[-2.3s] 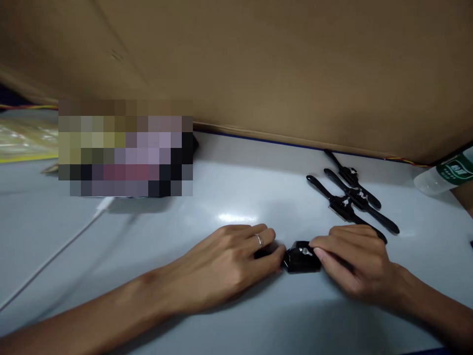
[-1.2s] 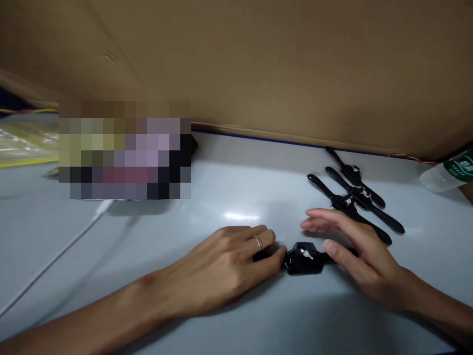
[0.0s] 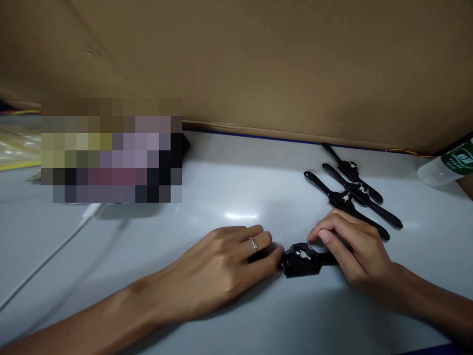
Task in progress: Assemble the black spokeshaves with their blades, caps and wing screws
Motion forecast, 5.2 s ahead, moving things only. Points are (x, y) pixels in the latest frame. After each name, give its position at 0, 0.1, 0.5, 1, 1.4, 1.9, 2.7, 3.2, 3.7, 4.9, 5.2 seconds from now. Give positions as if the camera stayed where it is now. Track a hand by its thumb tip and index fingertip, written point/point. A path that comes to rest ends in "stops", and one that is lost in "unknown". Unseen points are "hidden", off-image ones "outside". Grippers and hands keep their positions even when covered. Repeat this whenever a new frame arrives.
right hand: (324, 231)/(314, 246) (323, 232)/(313, 248) (322, 234)/(313, 249) (331, 255)/(314, 267) (328, 275)/(311, 284) (328, 255)/(316, 267) (324, 261)/(312, 272) (328, 279)/(315, 298) (327, 268)/(312, 277) (326, 274)/(310, 286) (327, 278)/(313, 295)

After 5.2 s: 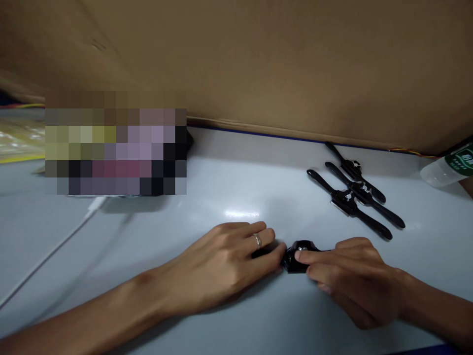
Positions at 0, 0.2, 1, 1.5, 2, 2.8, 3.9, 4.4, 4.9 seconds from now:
left hand: (275, 256)/(286, 251) (276, 254)/(287, 250) (277, 255)/(286, 251) (275, 255)/(285, 250) (275, 256)/(285, 251) (276, 255)/(286, 251) (278, 257)/(286, 249) (278, 260)/(286, 250) (279, 260)/(295, 237)
right hand: (330, 275)/(316, 291) (332, 270)/(315, 280) (328, 261)/(313, 267) (329, 272)/(314, 285) (329, 268)/(312, 278) (329, 273)/(315, 289) (315, 250)/(306, 247) (307, 253)/(310, 250) (318, 239)/(309, 242)

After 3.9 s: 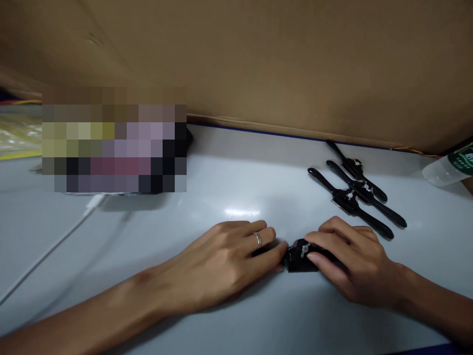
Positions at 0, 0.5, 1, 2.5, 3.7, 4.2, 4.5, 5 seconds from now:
black spokeshave body: (301, 256) (300, 256) (301, 255) (298, 256) (296, 255) (297, 251) (298, 243) (301, 239)
black cap with wing screw: (304, 254) (303, 253) (303, 253) (301, 254) (300, 252) (301, 248) (301, 240) (304, 237)
left hand: (279, 256)/(287, 248) (279, 259)/(287, 249) (280, 259)/(296, 236) (279, 260)/(294, 238) (278, 258)/(294, 239) (280, 254)/(292, 235) (275, 239)/(287, 227) (259, 225)/(283, 214)
right hand: (317, 249)/(308, 246) (308, 253)/(311, 250) (319, 239)/(310, 241) (309, 253)/(304, 243) (297, 250)/(316, 262) (306, 246)/(312, 250) (310, 240)/(311, 242) (316, 266)/(318, 281)

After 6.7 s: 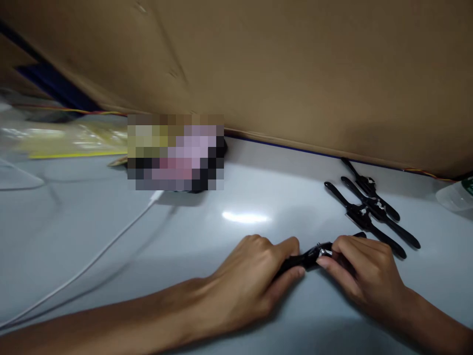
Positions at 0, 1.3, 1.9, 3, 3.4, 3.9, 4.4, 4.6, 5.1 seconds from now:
black spokeshave body: (313, 256) (313, 238) (312, 238) (311, 238) (312, 237) (312, 244) stops
black cap with wing screw: (319, 253) (314, 235) (312, 236) (311, 236) (313, 236) (315, 243) (313, 243) (311, 243) (312, 239)
left hand: (297, 267)/(290, 272) (307, 250)/(301, 265) (312, 251)/(300, 266) (309, 250)/(301, 265) (309, 250)/(302, 264) (304, 256)/(301, 267) stops
right hand: (322, 254)/(337, 266) (333, 248)/(315, 245) (339, 245)/(317, 236) (340, 244)/(317, 233) (337, 246)/(311, 238) (320, 244)/(320, 248) (326, 241)/(319, 247) (322, 252)/(311, 255) (324, 246)/(312, 257)

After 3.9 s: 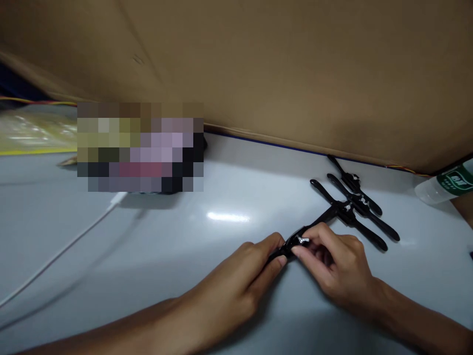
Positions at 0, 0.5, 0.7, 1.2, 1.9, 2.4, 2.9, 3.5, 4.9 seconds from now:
black spokeshave body: (296, 243) (295, 243) (293, 244) (294, 241) (295, 243) (291, 230) (268, 192) (266, 188) (263, 189)
black spokeshave body: (344, 212) (344, 212) (344, 212) (344, 212) (344, 212) (344, 212) (343, 213) (325, 212) (296, 230)
black cap with wing screw: (300, 242) (298, 242) (295, 242) (297, 238) (299, 241) (312, 251) stops
black cap with wing screw: (346, 210) (346, 210) (346, 210) (346, 210) (346, 210) (346, 210) (345, 210) (326, 210) (298, 227)
slotted steel blade: hidden hidden hidden hidden hidden (291, 232) (277, 256) stops
left hand: (287, 256)/(285, 267) (289, 253)/(285, 267) (288, 257)/(286, 268) (288, 253)/(286, 264) (282, 255)/(275, 265) (282, 234)/(263, 253) (255, 203)/(248, 210) (255, 198)/(255, 189) (281, 238)/(257, 235)
right hand: (304, 242)/(304, 246) (310, 240)/(302, 245) (304, 251)/(293, 255) (306, 245)/(295, 256) (311, 240)/(304, 244) (313, 243)/(311, 245) (355, 204)/(363, 210) (330, 212)/(332, 216) (319, 225)/(310, 235)

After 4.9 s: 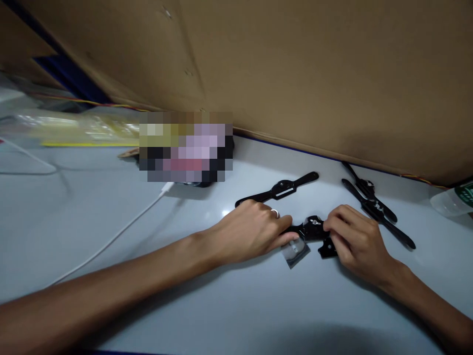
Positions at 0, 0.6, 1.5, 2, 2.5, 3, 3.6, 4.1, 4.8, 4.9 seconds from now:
black spokeshave body: (312, 229) (311, 228) (310, 229) (310, 229) (311, 229) (311, 227) (299, 204) (294, 200) (292, 197) (293, 196)
black cap with wing screw: (313, 226) (313, 226) (310, 227) (311, 226) (311, 227) (311, 225) (344, 206) (337, 203) (340, 206) (340, 206)
left hand: (298, 234)/(275, 231) (296, 235)/(274, 233) (297, 234)/(273, 233) (297, 234)/(274, 233) (296, 234)/(274, 232) (297, 231)/(272, 230) (280, 214)/(260, 217) (277, 209)/(259, 214) (274, 202)/(261, 200) (276, 201)/(264, 196)
right hand: (335, 226)/(325, 235) (324, 219)/(317, 225) (335, 225)/(315, 229) (335, 227)/(314, 233) (340, 224)/(316, 228) (308, 223)/(313, 221) (339, 203)/(348, 215) (342, 202)/(344, 201) (392, 228)/(391, 228) (389, 227)/(391, 228)

